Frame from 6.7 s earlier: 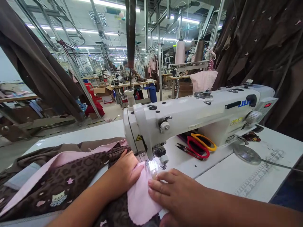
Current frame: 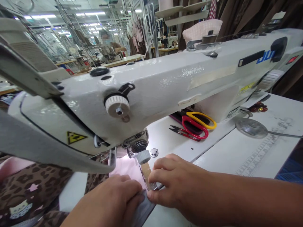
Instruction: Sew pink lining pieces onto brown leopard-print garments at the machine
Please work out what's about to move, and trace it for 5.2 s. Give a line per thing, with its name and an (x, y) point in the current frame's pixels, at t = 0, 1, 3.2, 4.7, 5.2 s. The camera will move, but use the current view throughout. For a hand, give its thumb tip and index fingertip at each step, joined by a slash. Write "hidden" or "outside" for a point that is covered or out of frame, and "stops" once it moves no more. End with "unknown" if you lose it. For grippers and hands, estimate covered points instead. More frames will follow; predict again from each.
pink lining piece: (131, 172) (129, 170) (129, 175) (119, 165) (136, 172)
brown leopard-print garment: (32, 188) (29, 190) (29, 189) (21, 190) (36, 179)
right hand: (168, 203)/(149, 200) (164, 212)/(148, 203) (151, 209)/(154, 209) (137, 205)/(150, 208) (142, 201)/(151, 201)

